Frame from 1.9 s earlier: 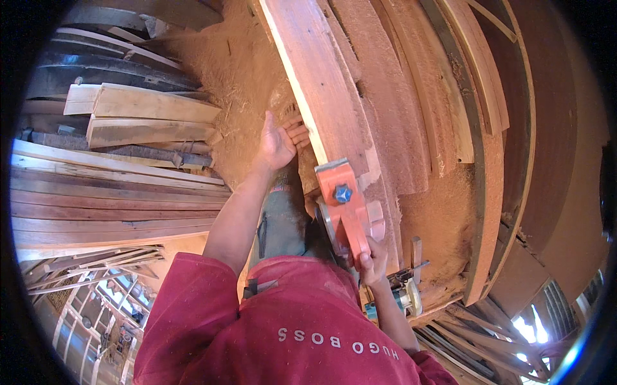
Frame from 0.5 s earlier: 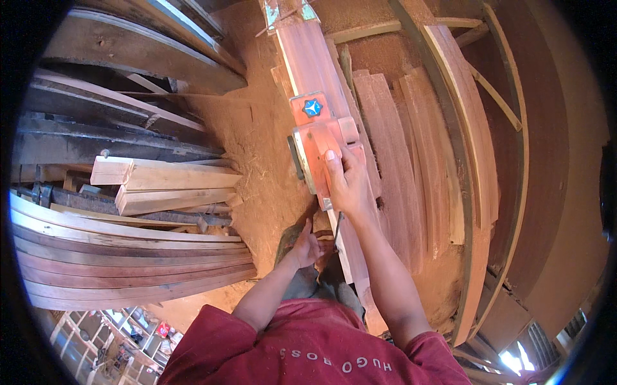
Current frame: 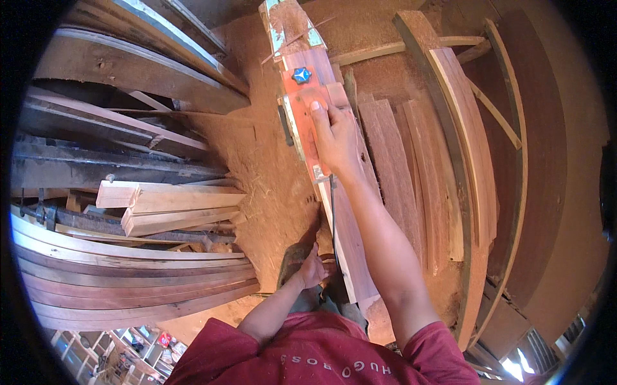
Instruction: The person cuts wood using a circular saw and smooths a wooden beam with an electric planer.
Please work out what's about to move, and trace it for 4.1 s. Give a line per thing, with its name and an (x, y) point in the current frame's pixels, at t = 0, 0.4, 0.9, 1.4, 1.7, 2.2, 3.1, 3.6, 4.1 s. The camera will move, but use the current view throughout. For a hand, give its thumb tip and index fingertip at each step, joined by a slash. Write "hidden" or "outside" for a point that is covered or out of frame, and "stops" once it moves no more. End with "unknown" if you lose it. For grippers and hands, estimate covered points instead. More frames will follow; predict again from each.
orange electric planer: (310, 116) (299, 68) (410, 306) (426, 350) stops
reddish wooden beam: (333, 164) (333, 164) (339, 166) (398, 312) (406, 339) (404, 341) (403, 346) (402, 349) (390, 282)
left hand: (315, 243)/(337, 256) (315, 242)/(337, 254) (341, 274)/(347, 279) outside/(385, 368) outside outside outside outside/(385, 383) (343, 367)/(363, 334)
right hand: (313, 107)/(316, 118) (300, 33)/(297, 49) (432, 315)/(421, 313) (443, 363)/(431, 356) (442, 363)/(430, 355) (443, 359)/(431, 353) (446, 359)/(433, 352) (436, 362)/(436, 353) (436, 360)/(429, 354)

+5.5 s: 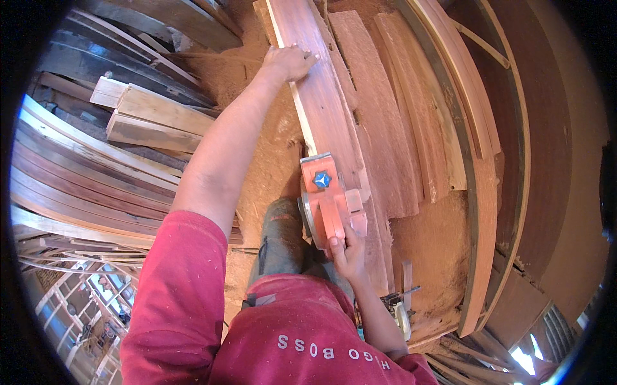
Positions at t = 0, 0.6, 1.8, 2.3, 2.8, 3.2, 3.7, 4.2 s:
orange electric planer: (331, 207) (315, 154) (318, 149) (308, 94) (287, 47) (282, 16) outside outside
left hand: (316, 57)/(309, 52) (320, 52)/(299, 60) (323, 49)/(301, 58) (283, 126)/(286, 129) (318, 162)/(308, 153) (320, 163)/(308, 154) (319, 162)/(310, 152) (321, 172)/(311, 166)
right hand: (329, 239)/(331, 230) (313, 164)/(317, 159) (318, 163)/(320, 158) (306, 92)/(308, 99) (285, 36)/(291, 51) (279, 2)/(285, 21) outside outside

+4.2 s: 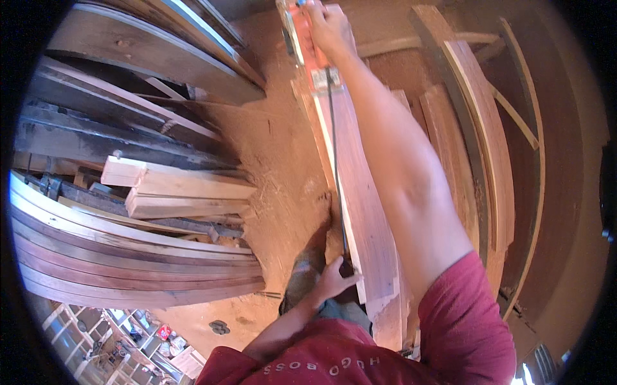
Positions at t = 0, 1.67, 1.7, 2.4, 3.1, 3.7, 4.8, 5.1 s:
orange electric planer: (308, 38) (375, 235) (375, 227) (347, 105) (341, 68) (393, 313) (381, 175) (372, 121)
left hand: (360, 277)/(350, 265) (291, 276)/(300, 283) (292, 275)/(301, 281) (356, 247)/(344, 219) (321, 244)/(325, 243) (323, 297)/(321, 299) (272, 238)/(283, 255) (272, 224)/(284, 242)
right hand: (313, 6)/(314, 21) (379, 243)/(375, 243) (378, 236)/(374, 236) (346, 92)/(345, 111) (350, 31)/(343, 34) (402, 335)/(394, 326) (384, 184)/(376, 188) (374, 116)/(368, 138)

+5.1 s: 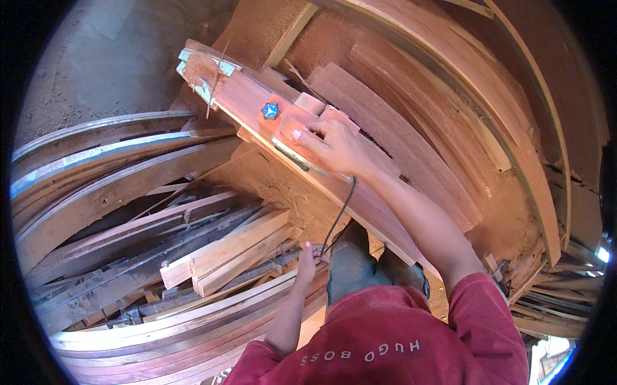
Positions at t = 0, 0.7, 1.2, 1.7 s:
orange electric planer: (304, 135) (239, 86) (331, 146) (504, 314)
left hand: (306, 242)/(325, 248) (286, 224)/(313, 221) (334, 238)/(328, 228) (347, 187)/(377, 172)
right hand: (298, 134)/(314, 146) (213, 78)/(223, 79) (323, 161)/(324, 131) (509, 330)/(504, 326)

